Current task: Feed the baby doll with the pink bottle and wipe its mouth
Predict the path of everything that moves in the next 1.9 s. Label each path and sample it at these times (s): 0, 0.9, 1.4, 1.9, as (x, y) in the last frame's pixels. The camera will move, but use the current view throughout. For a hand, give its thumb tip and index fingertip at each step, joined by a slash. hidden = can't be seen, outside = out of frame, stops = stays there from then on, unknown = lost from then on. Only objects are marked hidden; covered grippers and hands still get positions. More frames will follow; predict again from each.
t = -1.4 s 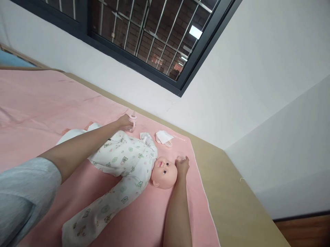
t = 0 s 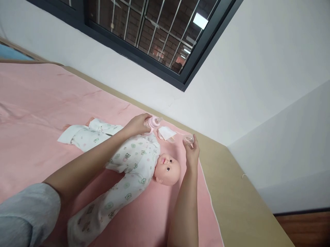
pink baby bottle: (152, 123) (160, 134) (169, 136) (191, 153)
clear bottle cap: (190, 141) (170, 130) (180, 130) (198, 149)
left hand: (149, 129)/(152, 119) (156, 138)/(163, 123) (164, 142)/(167, 122) (163, 224)/(175, 222)
right hand: (184, 139)/(194, 134) (158, 144)/(178, 120) (162, 142)/(185, 122) (188, 153)/(201, 146)

